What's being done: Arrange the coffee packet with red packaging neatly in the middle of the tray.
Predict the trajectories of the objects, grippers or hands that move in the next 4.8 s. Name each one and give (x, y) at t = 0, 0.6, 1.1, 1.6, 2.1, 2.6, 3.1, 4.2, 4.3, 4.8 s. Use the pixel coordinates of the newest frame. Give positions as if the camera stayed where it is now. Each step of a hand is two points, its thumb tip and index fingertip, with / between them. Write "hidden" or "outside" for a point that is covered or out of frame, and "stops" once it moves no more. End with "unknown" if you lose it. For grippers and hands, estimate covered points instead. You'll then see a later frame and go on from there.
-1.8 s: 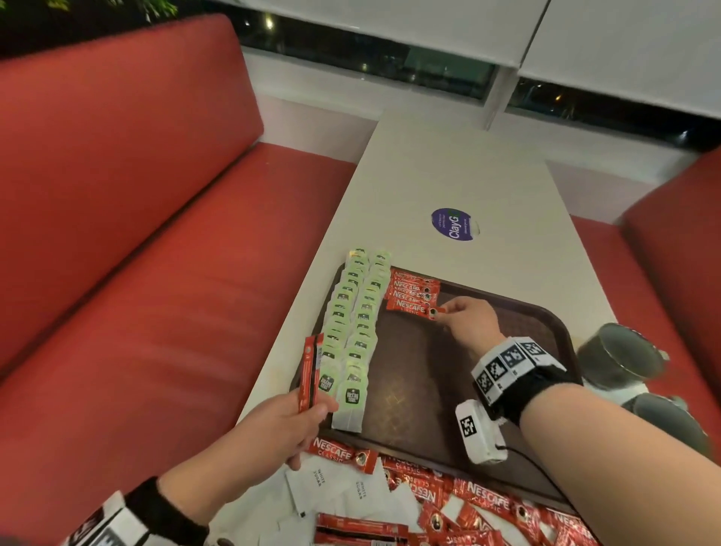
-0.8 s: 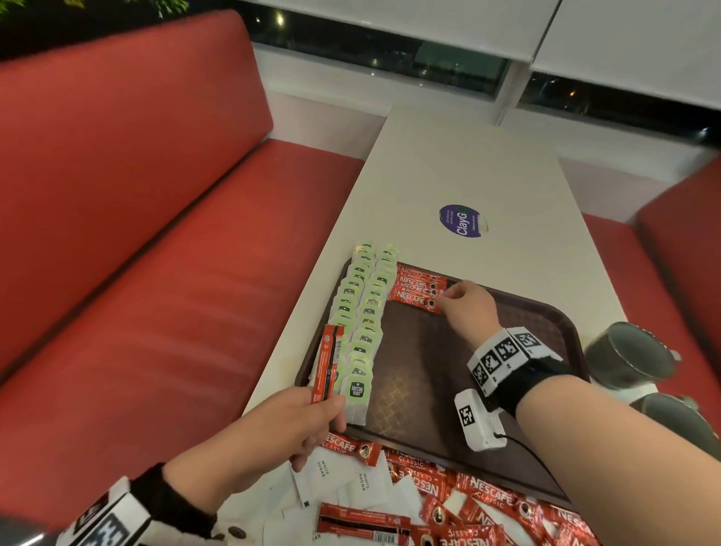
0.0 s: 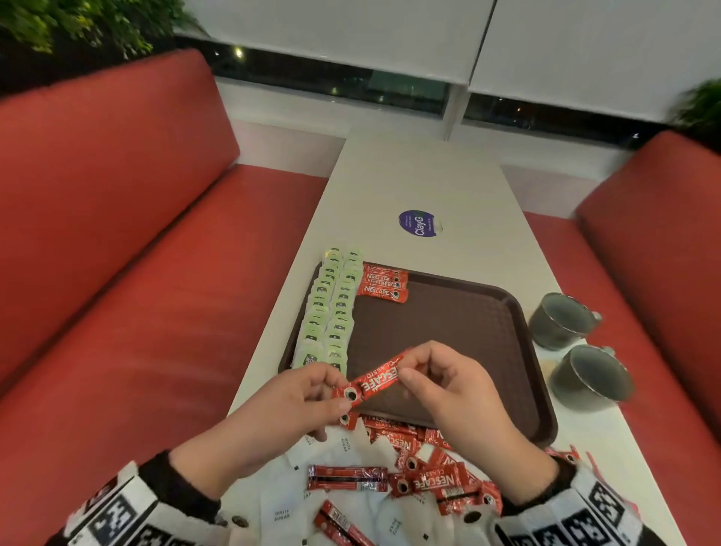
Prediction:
red Nescafe coffee packet: (375, 379) (361, 399) (356, 366) (394, 300) (377, 299) stops
red Nescafe coffee packet: (430, 481) (430, 481) (430, 481) (430, 481) (430, 481) (430, 481) (430, 481) (430, 481) (420, 487) (477, 480)
red Nescafe coffee packet: (326, 417) (326, 417) (326, 417) (326, 417) (326, 417) (326, 417) (326, 417) (333, 432) (333, 433) (348, 418)
left hand: (350, 402)/(351, 396) (370, 419)/(371, 411) (351, 366)/(345, 362) (289, 367)/(291, 365) (248, 381)/(254, 384) (243, 392)/(249, 394) (273, 405)/(278, 407) (332, 422)/(350, 418) (336, 427)/(352, 419) (352, 423)/(347, 427)
right hand: (399, 372)/(398, 378) (363, 408)/(354, 376) (396, 378)/(395, 383) (417, 302)/(418, 307) (399, 300)/(401, 301) (402, 301)/(405, 305) (469, 336)/(468, 343) (450, 482)/(434, 458) (449, 483)/(434, 460) (495, 480)/(487, 484)

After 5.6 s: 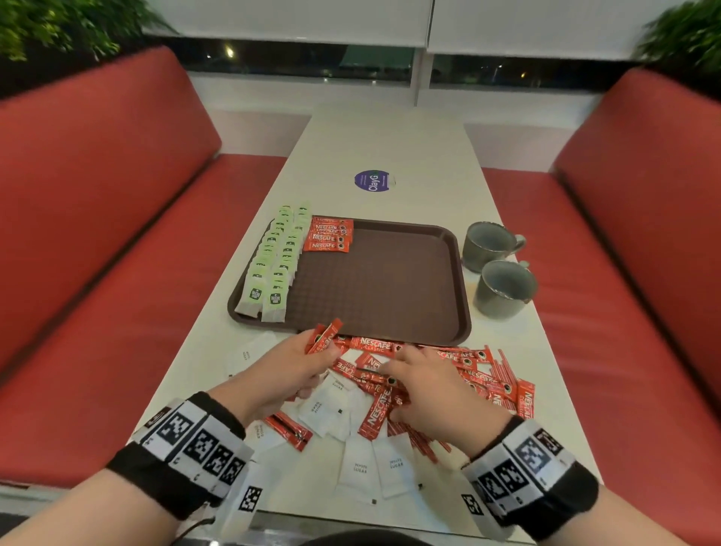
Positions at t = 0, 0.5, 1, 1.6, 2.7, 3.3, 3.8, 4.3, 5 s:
red Nescafe coffee packet: hidden hidden (381, 366) (375, 346) (271, 315) (325, 249) (327, 247) (325, 249) (319, 240)
red Nescafe coffee packet: hidden (368, 381) (325, 345) (312, 335) (242, 298) (205, 296) (205, 295) (213, 296) (254, 284)
red Nescafe coffee packet: (326, 337) (316, 341) (331, 346) (309, 338) (230, 297) (194, 300) (193, 296) (203, 296) (241, 275)
red Nescafe coffee packet: (319, 341) (309, 345) (325, 350) (305, 342) (222, 299) (187, 305) (186, 302) (194, 300) (223, 285)
left hand: (345, 346)/(336, 358) (344, 357)/(331, 360) (346, 357)/(338, 367) (344, 356)/(318, 361) (252, 310)/(247, 317) (220, 298)/(223, 288) (219, 294)/(220, 290) (220, 286)/(232, 282) (261, 273)/(269, 272)
right hand: (387, 405)/(373, 362) (376, 372)/(371, 371) (382, 370)/(390, 343) (379, 355)/(384, 356) (297, 312)/(298, 315) (343, 251)/(344, 251) (345, 249)/(345, 249) (342, 246)/(348, 240) (266, 258)/(269, 257)

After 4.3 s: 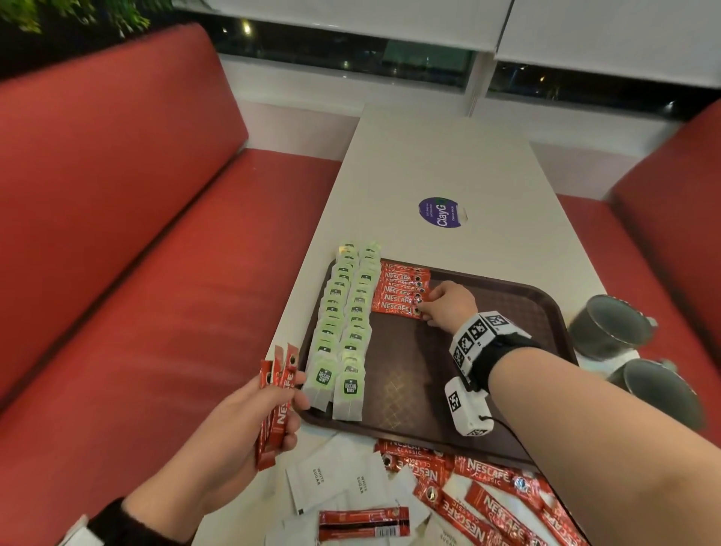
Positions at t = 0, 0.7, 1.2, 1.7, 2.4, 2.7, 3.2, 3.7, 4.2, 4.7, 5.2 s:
red Nescafe coffee packet: (284, 400) (352, 399) (403, 313) stops
red Nescafe coffee packet: (274, 405) (339, 392) (317, 385) (296, 402) (336, 394) (349, 392) (344, 348) (408, 321) (398, 316) (399, 323) (398, 324)
red Nescafe coffee packet: (265, 414) (316, 411) (301, 405) (289, 409) (309, 411) (322, 415) (322, 396) (290, 400) (285, 402) (299, 404) (332, 425)
left hand: (297, 390)/(309, 380) (367, 392)/(371, 383) (344, 372)/(347, 381) (322, 384)/(329, 376) (352, 382)/(362, 384) (364, 384)/(374, 386) (349, 356)/(354, 350) (317, 363)/(328, 365) (313, 371)/(325, 370) (321, 379)/(341, 375) (343, 438)/(381, 408)
right hand: (419, 305)/(429, 300) (368, 363)/(372, 362) (428, 316)/(432, 318) (412, 314)/(425, 316) (372, 333)/(373, 335) (374, 367)/(379, 366) (358, 370)/(359, 370) (428, 320)/(431, 326) (415, 319)/(423, 324) (416, 319)/(434, 318) (352, 374)/(350, 367)

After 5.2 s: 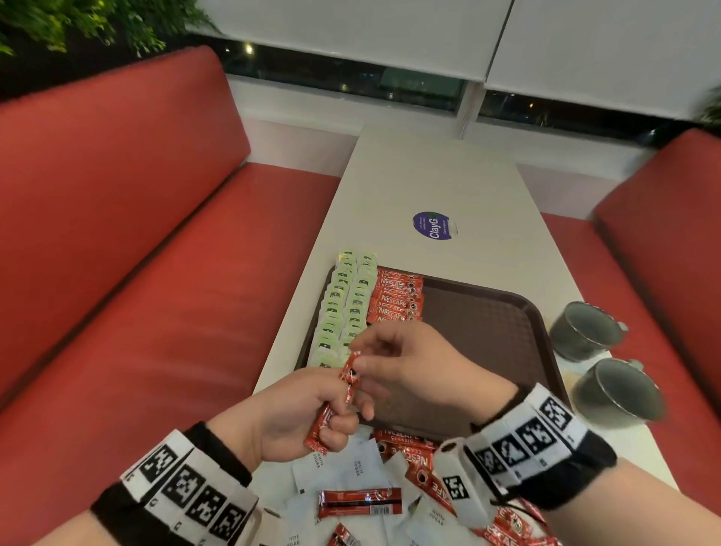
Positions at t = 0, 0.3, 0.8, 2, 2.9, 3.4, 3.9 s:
red Nescafe coffee packet: (335, 403) (368, 373) (407, 341) (395, 333) (391, 328) stops
red Nescafe coffee packet: (359, 502) (359, 502) (359, 502) (359, 502) (371, 501) (375, 486) (340, 471)
left hand: (345, 414)/(377, 392) (357, 394)/(369, 377) (309, 389)/(320, 385) (266, 396)/(277, 394) (380, 504)/(388, 479) (374, 491)/(369, 499) (383, 448)/(386, 456)
right hand: (352, 359)/(351, 353) (394, 365)/(393, 361) (429, 351)/(431, 352) (412, 338)/(423, 332) (495, 536)/(492, 508) (503, 526)/(489, 512) (521, 536)/(501, 510)

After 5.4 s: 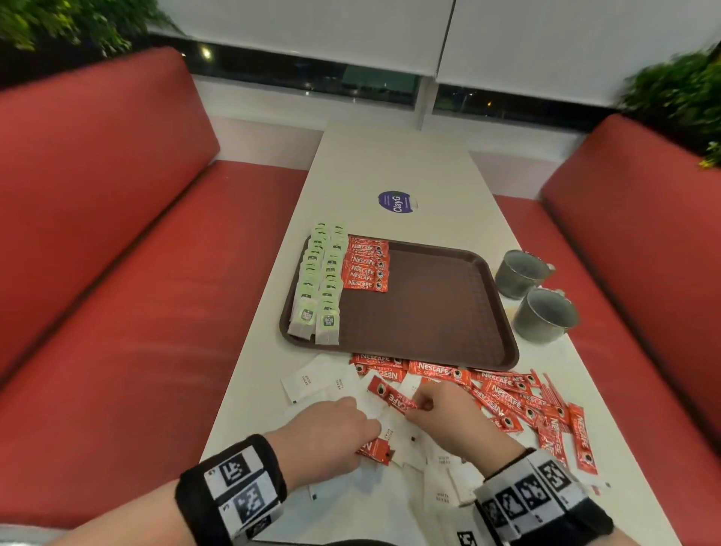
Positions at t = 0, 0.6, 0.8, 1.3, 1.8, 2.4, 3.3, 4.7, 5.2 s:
red Nescafe coffee packet: (397, 397) (407, 356) (391, 340) (380, 333) (364, 280) (360, 285) (364, 274) stops
red Nescafe coffee packet: (363, 445) (336, 364) (354, 348) (355, 337) (287, 293) (275, 303) (306, 308) (360, 272) (361, 270)
red Nescafe coffee packet: hidden (331, 363) (347, 348) (351, 331) (282, 294) (269, 308) (298, 321) (289, 323) (291, 327)
red Nescafe coffee packet: hidden (325, 367) (341, 350) (347, 332) (275, 298) (263, 313) (288, 330) (281, 328) (281, 330)
left hand: (350, 443)/(360, 434) (349, 375)/(349, 364) (381, 370)/(371, 361) (364, 341)/(361, 349) (306, 295)/(294, 312) (292, 311)/(291, 321) (315, 311)/(326, 318) (303, 310)/(314, 314) (304, 313)/(315, 316)
right hand: (405, 406)/(415, 413) (422, 383)/(425, 380) (386, 374)/(401, 366) (395, 323)/(397, 320) (385, 285)/(389, 284) (373, 286)/(379, 284) (337, 299)/(339, 293) (380, 290)/(385, 289) (389, 286)/(394, 285)

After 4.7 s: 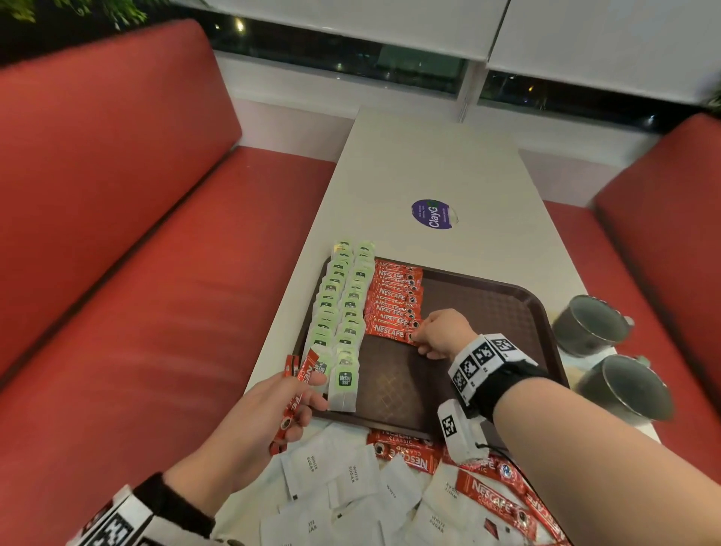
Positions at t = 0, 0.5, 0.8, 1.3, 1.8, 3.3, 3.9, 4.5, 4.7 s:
red Nescafe coffee packet: (296, 400) (298, 404) (295, 405) (334, 414) (363, 384) (383, 332) (389, 346) (389, 346) hidden
red Nescafe coffee packet: (285, 403) (286, 406) (282, 407) (309, 409) (303, 401) (302, 420) (364, 405) (389, 356) (386, 333)
left hand: (315, 381)/(329, 383) (316, 386)/(330, 386) (316, 386)/(327, 394) (348, 393)/(353, 419) (342, 388)/(346, 393) (314, 379)/(338, 392) (355, 406)/(361, 373) (370, 382)/(359, 373) (378, 370)/(365, 369)
right hand: (412, 336)/(417, 334) (423, 331)/(430, 332) (425, 328)/(427, 328) (350, 378)/(349, 376) (396, 364)/(398, 366) (391, 323)/(388, 324) (379, 392)/(381, 388) (380, 378)/(384, 379) (385, 334)/(396, 348)

